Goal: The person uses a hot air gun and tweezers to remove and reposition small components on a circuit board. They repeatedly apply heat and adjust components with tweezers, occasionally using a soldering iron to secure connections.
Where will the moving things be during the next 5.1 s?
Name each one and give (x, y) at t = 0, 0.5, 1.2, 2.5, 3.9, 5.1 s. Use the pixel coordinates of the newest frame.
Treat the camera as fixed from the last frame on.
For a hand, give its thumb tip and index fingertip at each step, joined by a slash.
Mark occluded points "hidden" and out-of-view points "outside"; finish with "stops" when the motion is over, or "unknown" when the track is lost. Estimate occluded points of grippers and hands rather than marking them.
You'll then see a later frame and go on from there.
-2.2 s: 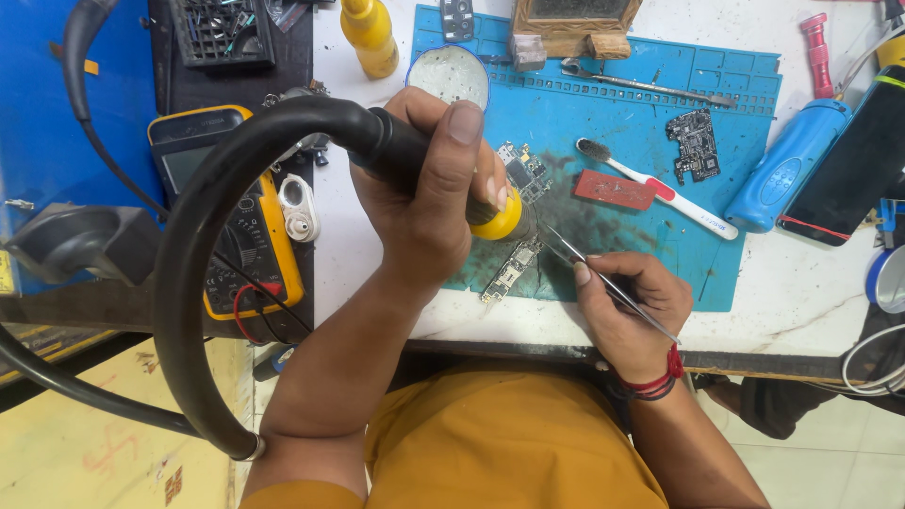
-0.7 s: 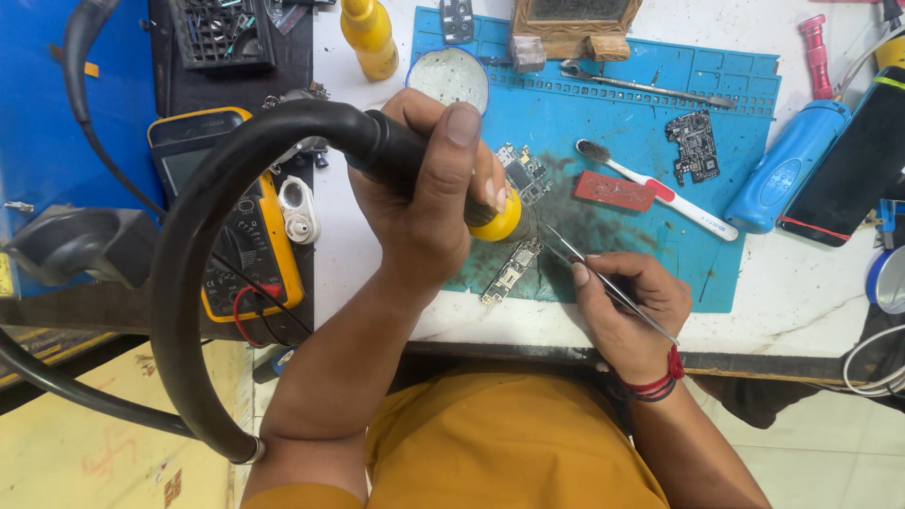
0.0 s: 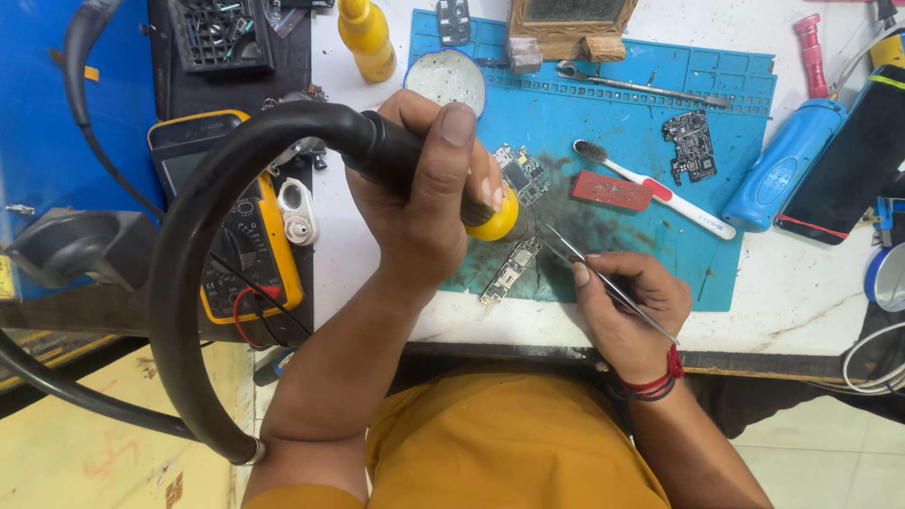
black and yellow hot air gun: (479, 209) (459, 326) (48, 240) (94, 273) stops
metal tweezers: (607, 283) (615, 281) (607, 289) hidden (440, 238) (476, 256)
green soldering iron: hidden hidden hidden hidden (837, 399) (627, 301)
left hand: (459, 119)/(453, 160) (372, 256)/(391, 276) (62, 361)/(52, 277) (512, 303)/(511, 296) (483, 250)/(465, 233) (512, 254)/(498, 244)
right hand: (582, 267)/(594, 261) (593, 267)/(603, 260) (588, 281)/(597, 271) (753, 352)/(774, 341) (876, 374)/(879, 347) (603, 284)/(613, 278)

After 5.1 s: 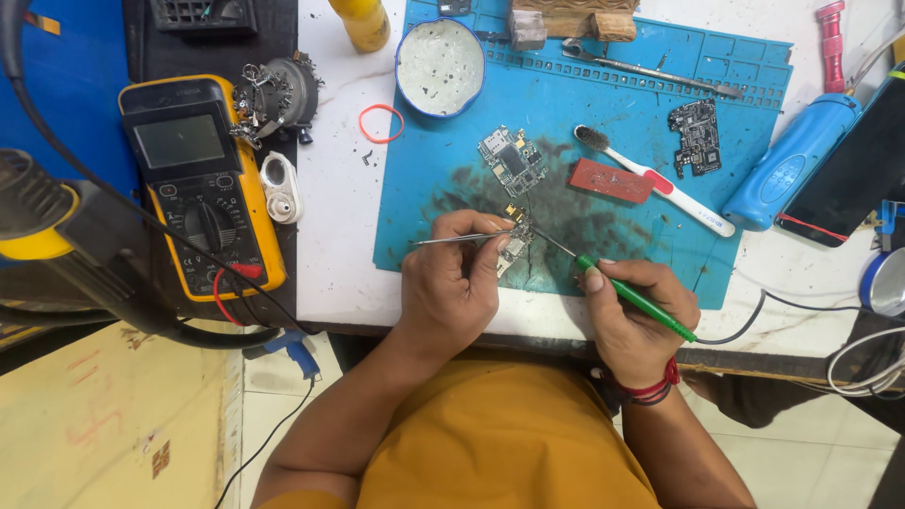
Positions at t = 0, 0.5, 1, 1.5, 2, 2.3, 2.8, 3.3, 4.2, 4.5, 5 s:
green soldering iron: (619, 288) (618, 288) (621, 289) (609, 309) (609, 304) stops
right hand: (595, 271)/(606, 265) (595, 270)/(606, 264) (597, 271)/(607, 264) (594, 281)/(598, 282) stops

